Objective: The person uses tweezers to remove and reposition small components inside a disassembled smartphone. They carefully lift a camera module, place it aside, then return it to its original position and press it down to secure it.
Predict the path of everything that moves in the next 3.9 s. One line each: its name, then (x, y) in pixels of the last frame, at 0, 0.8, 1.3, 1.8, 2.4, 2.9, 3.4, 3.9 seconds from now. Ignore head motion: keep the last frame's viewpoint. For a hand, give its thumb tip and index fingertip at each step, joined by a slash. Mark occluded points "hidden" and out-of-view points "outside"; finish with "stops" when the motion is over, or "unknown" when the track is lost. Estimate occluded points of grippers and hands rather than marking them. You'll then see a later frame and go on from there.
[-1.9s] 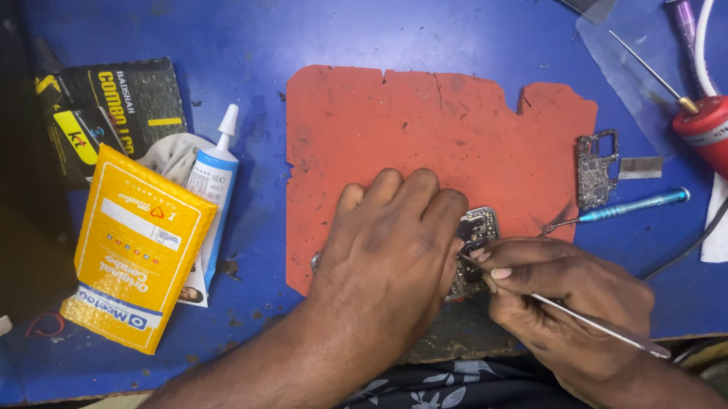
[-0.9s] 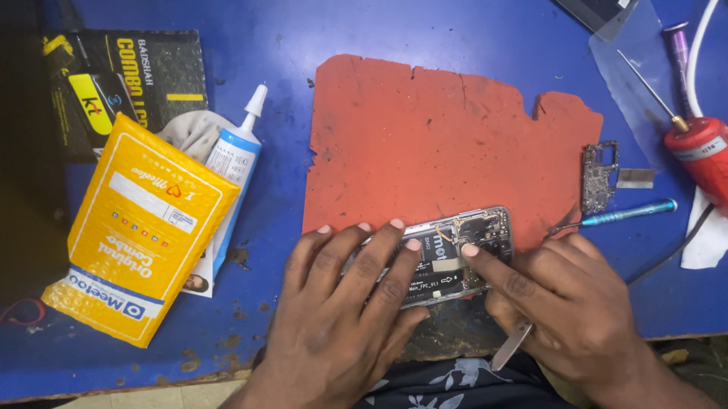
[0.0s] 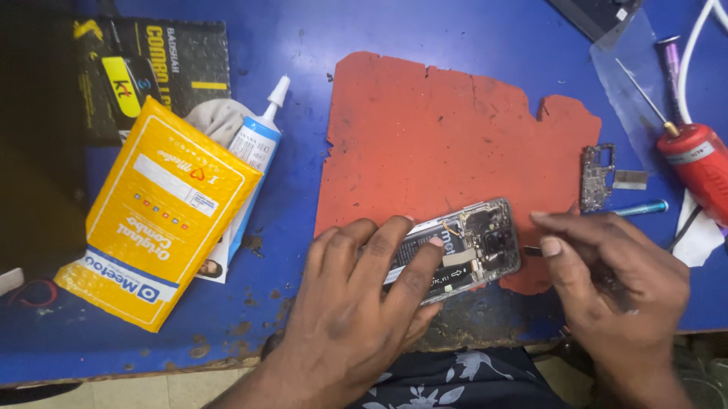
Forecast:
opened smartphone: (440, 256) (443, 328) (435, 323) (431, 317) (435, 315) (444, 303) (443, 294) (442, 288)
metal tweezers: (591, 276) (572, 290) (557, 288) (555, 283) (535, 270) (520, 257) (508, 242) (547, 240)
left hand: (430, 310)/(433, 242) (440, 297)/(447, 242) (438, 285)/(441, 265) (429, 266)/(432, 242) (434, 265)/(435, 227) (433, 254)/(437, 221) (434, 250)/(437, 218) (417, 226)/(422, 199)
right hand: (549, 238)/(551, 216) (497, 288)/(479, 254) (483, 289)/(467, 257) (491, 288)/(469, 239) (466, 276)/(458, 233) (461, 263)/(457, 219) (458, 257)/(450, 219) (480, 248)/(464, 191)

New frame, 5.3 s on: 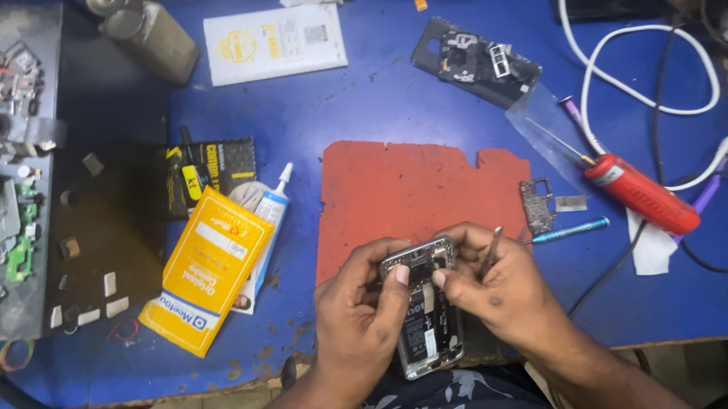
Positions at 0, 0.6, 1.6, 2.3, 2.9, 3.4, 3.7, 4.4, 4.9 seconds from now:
opened smartphone: (425, 308) (423, 310) (422, 307) (428, 307) (422, 261) (429, 261) (426, 261) (417, 260) (419, 259)
metal tweezers: (489, 256) (479, 255) (496, 259) (478, 261) (481, 277) (483, 291) (490, 298) (433, 312) (517, 238)
left hand: (404, 271)/(403, 247) (400, 274)/(400, 248) (396, 271)/(399, 248) (403, 271)/(405, 247) (365, 250)/(365, 216) (366, 288)/(362, 255) (376, 284)/(375, 248) stops
right hand: (440, 277)/(431, 251) (433, 280)/(425, 258) (448, 284)/(435, 255) (437, 279)/(429, 254) (431, 314)/(454, 214) (456, 311)/(441, 226) (453, 276)/(437, 242) (430, 291)/(399, 256) (556, 204)/(499, 232)

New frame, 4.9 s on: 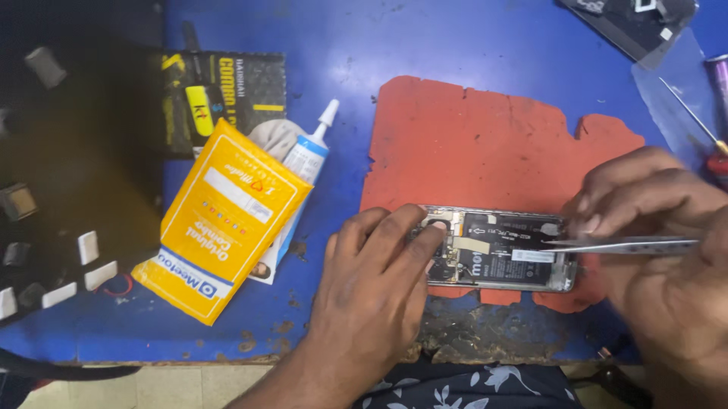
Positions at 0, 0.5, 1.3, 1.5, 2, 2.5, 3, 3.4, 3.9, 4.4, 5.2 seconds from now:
metal tweezers: (637, 247) (608, 248) (579, 252) (563, 252) (546, 255) (549, 254) (544, 262) (561, 247) (549, 237) (546, 238) (567, 247)
left hand: (423, 272)/(438, 228) (418, 292)/(441, 234) (417, 283)/(442, 232) (418, 273)/(436, 227) (415, 272)/(430, 232) (415, 275)/(431, 231) (415, 276)/(430, 232) (418, 272)/(430, 234) (418, 269)/(431, 233) (417, 265)/(430, 232) (409, 278)/(436, 242)
right hand: outside/(601, 230) (536, 239)/(547, 225) (513, 254)/(523, 236) (502, 249)/(510, 238) (487, 250)/(502, 242) (493, 248)/(504, 242) (485, 252)/(502, 250) (503, 244)/(518, 235) (493, 240)/(503, 227) (490, 239)/(501, 233) (505, 246)/(521, 237)

